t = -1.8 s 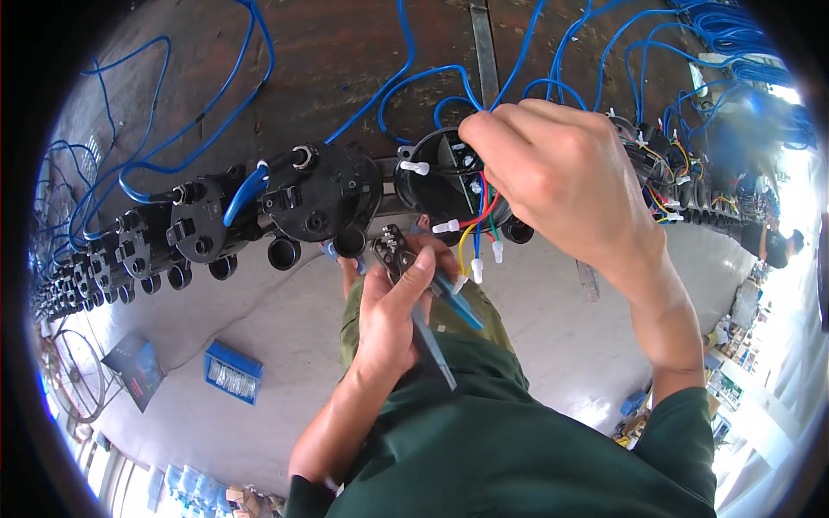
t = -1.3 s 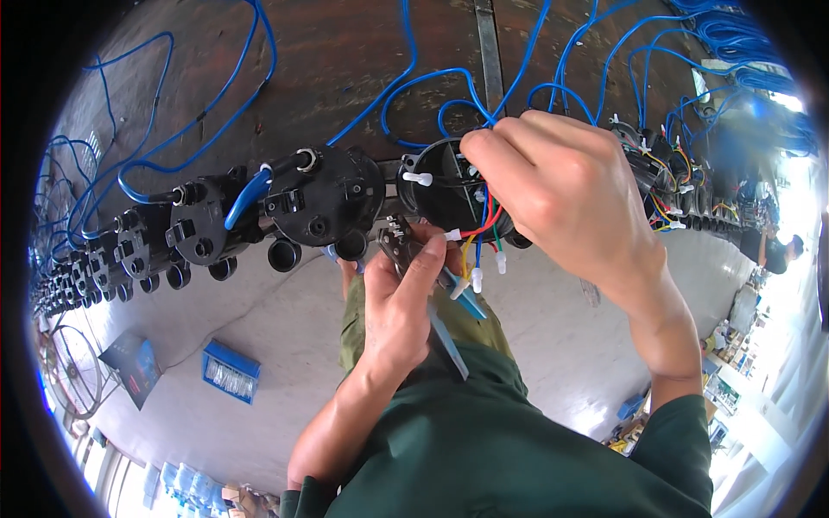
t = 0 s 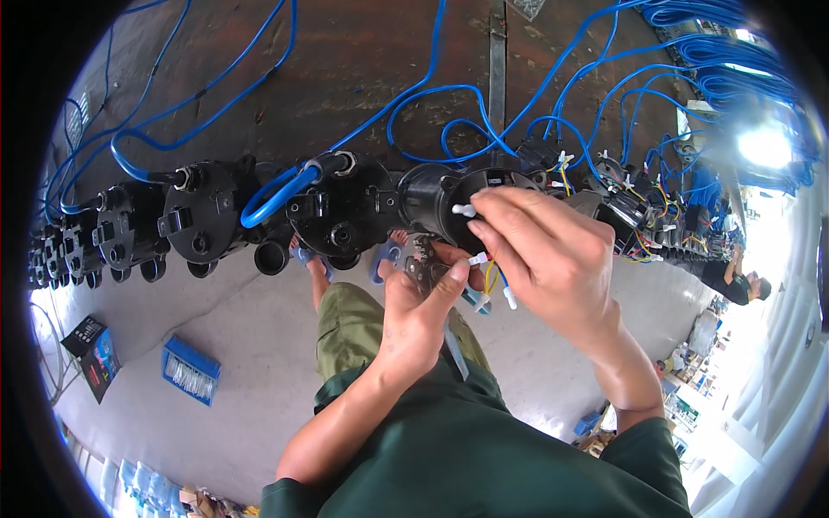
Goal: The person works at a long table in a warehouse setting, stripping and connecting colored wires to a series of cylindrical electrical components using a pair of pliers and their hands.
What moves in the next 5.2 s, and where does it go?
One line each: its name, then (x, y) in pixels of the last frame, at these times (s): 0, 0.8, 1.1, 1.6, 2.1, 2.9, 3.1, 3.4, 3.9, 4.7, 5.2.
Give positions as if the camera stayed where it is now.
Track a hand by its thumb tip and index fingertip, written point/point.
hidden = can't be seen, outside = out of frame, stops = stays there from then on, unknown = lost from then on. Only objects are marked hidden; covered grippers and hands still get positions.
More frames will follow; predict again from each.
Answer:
teal-handled crimping pliers: (431, 275) (413, 264) (416, 262) (422, 263) (424, 297) (379, 288) (409, 278) (437, 198) (500, 200) (490, 189) (490, 189)
hammer: (586, 210) (586, 210) (586, 210) (586, 210) (586, 210) (586, 210) (586, 210) (586, 210) (543, 224) (396, 339) (402, 290)
black round pump cap with wires: (490, 207) (483, 200) (487, 193) (491, 195) (526, 191) (454, 77) (475, 90) (469, 126) stops
left hand: (462, 264)/(468, 266) (442, 244)/(450, 237) (447, 240)/(454, 244) (452, 243)/(459, 246) (450, 254)/(455, 256) (409, 256)/(415, 241) (447, 251)/(445, 223) (471, 174)/(426, 124) (501, 200)/(505, 166) (359, 235)/(316, 191) (359, 232)/(312, 185)
right hand: (489, 224)/(489, 202) (490, 250)/(482, 229) (491, 243)/(483, 225) (504, 248)/(491, 236) (622, 198)/(627, 189) (499, 61)/(507, 58) (505, 80)/(503, 83) (565, 118)/(565, 120) (532, 263)/(554, 258) (389, 359)/(390, 378) (400, 299)/(392, 316)

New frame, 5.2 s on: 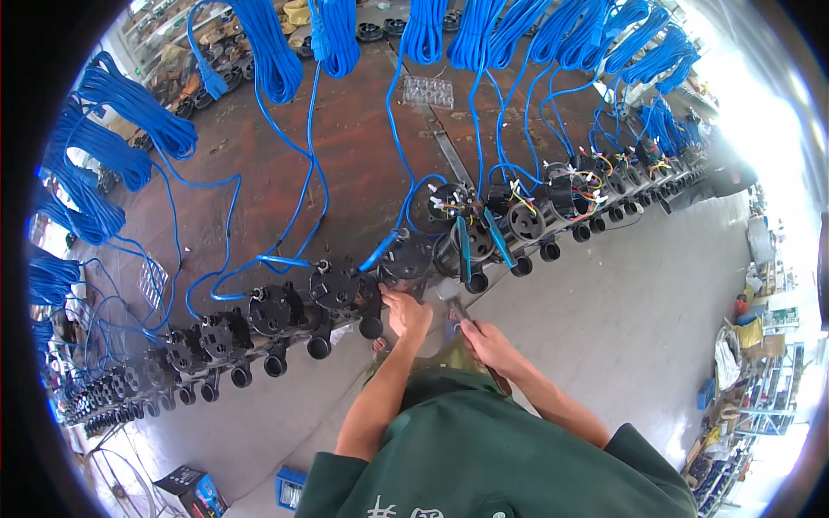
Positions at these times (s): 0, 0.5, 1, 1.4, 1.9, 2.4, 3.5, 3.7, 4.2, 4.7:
hammer: (464, 317) (470, 330) (476, 334) (545, 327) (539, 235) (547, 235) stops
black round pump cap with wires: (405, 256) (405, 256) (405, 256) (405, 256) (379, 222) (397, 219) (405, 225) (404, 226) (414, 224) (427, 215)
left hand: (422, 304)/(378, 284) (432, 310)/(388, 293) (433, 307)/(386, 285) (429, 233)/(421, 226) (369, 216)/(364, 200) (374, 224)/(373, 203) (380, 231)/(389, 201) (384, 229)/(392, 203) (385, 217)/(389, 188) (439, 241)/(436, 227)
right hand: (465, 323)/(465, 340) (468, 334)/(472, 352) (477, 345)/(485, 361) (544, 345)/(548, 347) (540, 256)/(549, 246) (420, 240)/(435, 216) (434, 219)/(444, 206) (427, 236)/(432, 218) (414, 254)/(418, 248) (445, 225)/(443, 223)

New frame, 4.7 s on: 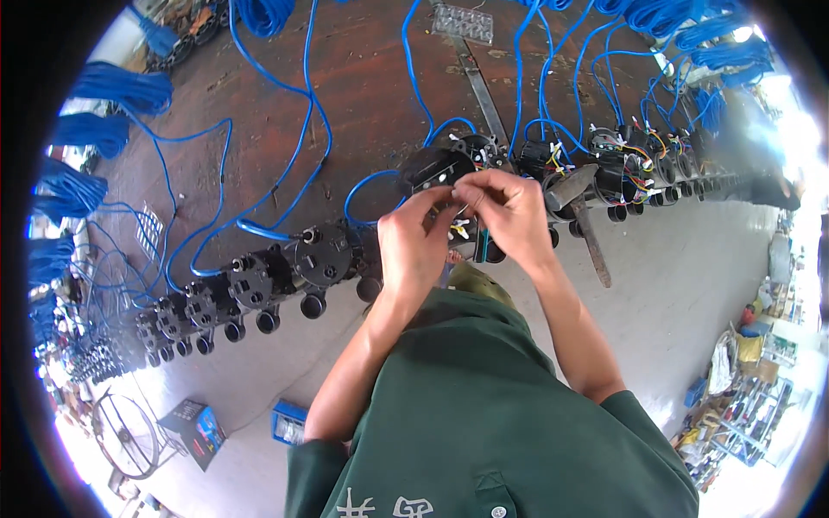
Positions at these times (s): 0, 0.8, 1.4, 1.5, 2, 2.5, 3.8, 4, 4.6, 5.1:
teal-handled crimping pliers: (483, 233) (500, 203) (475, 183) (449, 186) (444, 192) (441, 189) (456, 183) (515, 148) (469, 146) (473, 146)
black round pump cap with wires: (438, 177) (442, 173) (434, 169) (432, 166) (433, 164) (434, 162) (435, 166) (437, 173) (424, 168) (402, 164)
left hand: (451, 210)/(449, 192) (440, 192)/(438, 178) (446, 200)/(440, 190) (439, 202)/(440, 195) (434, 207)/(437, 199) (434, 206)/(435, 200) (437, 197)/(434, 187) (432, 188)/(430, 179) (426, 190)/(428, 187) (422, 189)/(410, 185)
right hand: (461, 191)/(459, 187) (488, 250)/(532, 183) (505, 231)/(512, 178) (498, 231)/(494, 173) (498, 225)/(492, 180) (495, 211)/(487, 185) (472, 219)/(484, 202) (492, 189)/(494, 186) (461, 183)/(470, 171) (444, 214)/(513, 149)

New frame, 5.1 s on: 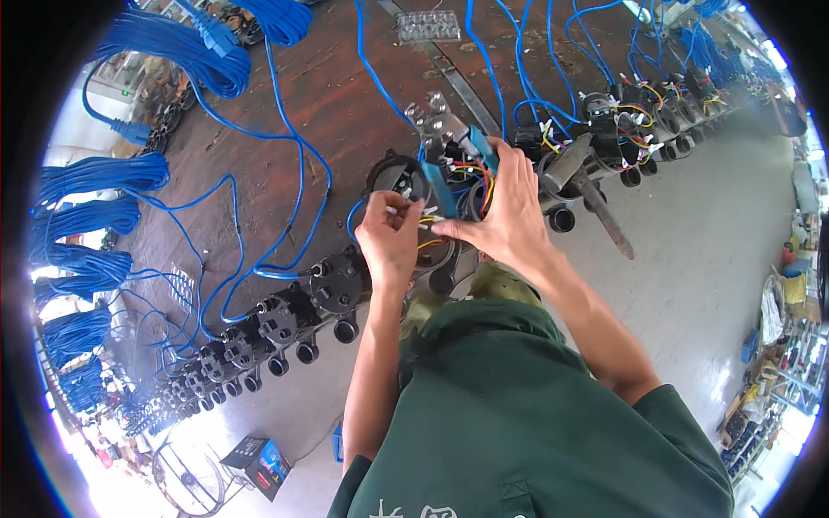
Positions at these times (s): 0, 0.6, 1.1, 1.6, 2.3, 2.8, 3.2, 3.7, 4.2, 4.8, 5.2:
teal-handled crimping pliers: (449, 149) (476, 187) (483, 176) (458, 177) (419, 152) (395, 153) (385, 166) (386, 165) (393, 153) (428, 123) (445, 297)
black round pump cap with wires: (395, 181) (403, 185) (437, 202) (433, 202) (444, 196) (446, 189) (445, 195) (446, 198) (439, 194) (403, 194) (403, 194)
left hand: (417, 201)/(405, 200) (408, 192)/(406, 186) (432, 210)/(429, 203) (427, 204)/(431, 201) (433, 206)/(439, 207) (425, 213)/(434, 211) (425, 222)/(432, 217) (418, 218)/(429, 208) (392, 236)/(382, 211) (376, 283)/(301, 270) (404, 323)/(374, 320)
right hand: (440, 222)/(492, 141) (492, 214)/(453, 197) (498, 204)/(490, 162) (490, 212)/(488, 170) (429, 185)/(446, 164) (414, 188)/(427, 158) (409, 200)/(420, 167) (411, 194)/(419, 162) (423, 176)/(427, 146) (443, 159)/(452, 147) (468, 342)/(459, 310)

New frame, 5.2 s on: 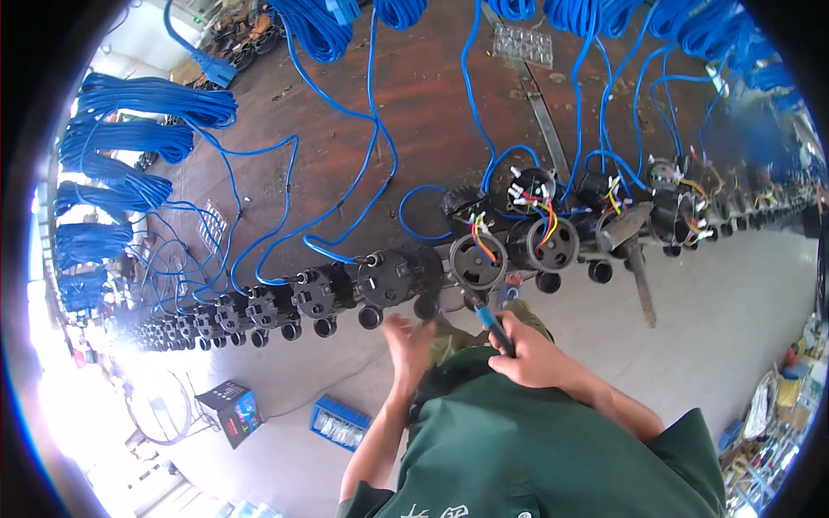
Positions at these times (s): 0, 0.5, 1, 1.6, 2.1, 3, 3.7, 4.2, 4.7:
teal-handled crimping pliers: (484, 316) (449, 318) (502, 299) (480, 254) stops
hammer: (633, 250) (633, 250) (633, 250) (633, 250) (624, 296) (451, 324) (582, 344) (602, 252) (599, 244)
black round pump cap with wires: (386, 278) (386, 278) (386, 278) (386, 278) (386, 278) (386, 278) (386, 278) (394, 226) (382, 218)
left hand: (429, 326)/(401, 315) (443, 303)/(438, 308) (446, 298)/(437, 307) (453, 297)/(443, 306) (441, 303)/(427, 308) (454, 299)/(440, 306) (375, 311)/(370, 300) (380, 214)/(373, 196) (385, 218)/(386, 196)
right hand: (492, 361)/(491, 330) (434, 337)/(443, 338) (486, 318)/(516, 315) (613, 264)/(649, 267) (602, 312)/(605, 337) (465, 347)/(456, 363) (582, 382)/(577, 396) (601, 281)/(610, 290) (601, 273)/(612, 275)

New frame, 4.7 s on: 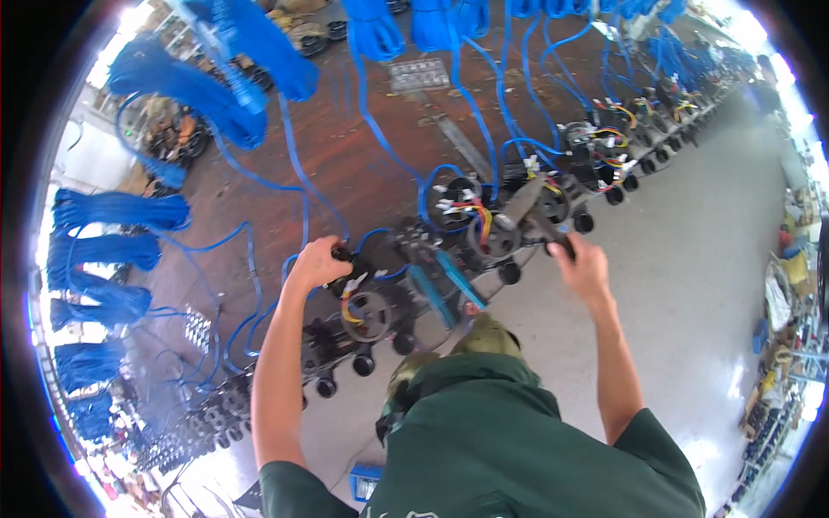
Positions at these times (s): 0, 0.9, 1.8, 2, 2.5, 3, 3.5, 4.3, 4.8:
teal-handled crimping pliers: (431, 265) (431, 265) (431, 265) (431, 265) (431, 265) (438, 262) (401, 289) (398, 249) (369, 271)
black round pump cap with wires: (345, 269) (330, 284) (355, 284) (356, 272) (354, 279) (356, 272) (357, 268) (364, 267) (364, 266)
left hand: (346, 268)/(342, 249) (305, 277)/(309, 279) (333, 286)/(321, 268) (374, 303)/(364, 280) (359, 286)/(362, 285) (365, 285)/(362, 279) (346, 273)/(355, 276) (358, 278)/(369, 276) (367, 281)/(373, 281)
right hand: (553, 248)/(566, 247) (512, 240)/(521, 223) (378, 275)/(378, 274) (376, 283)/(373, 278) (390, 271)/(393, 255) (459, 305)/(470, 255) (405, 319)/(400, 321) (417, 269)/(409, 239) (418, 286)/(398, 253)

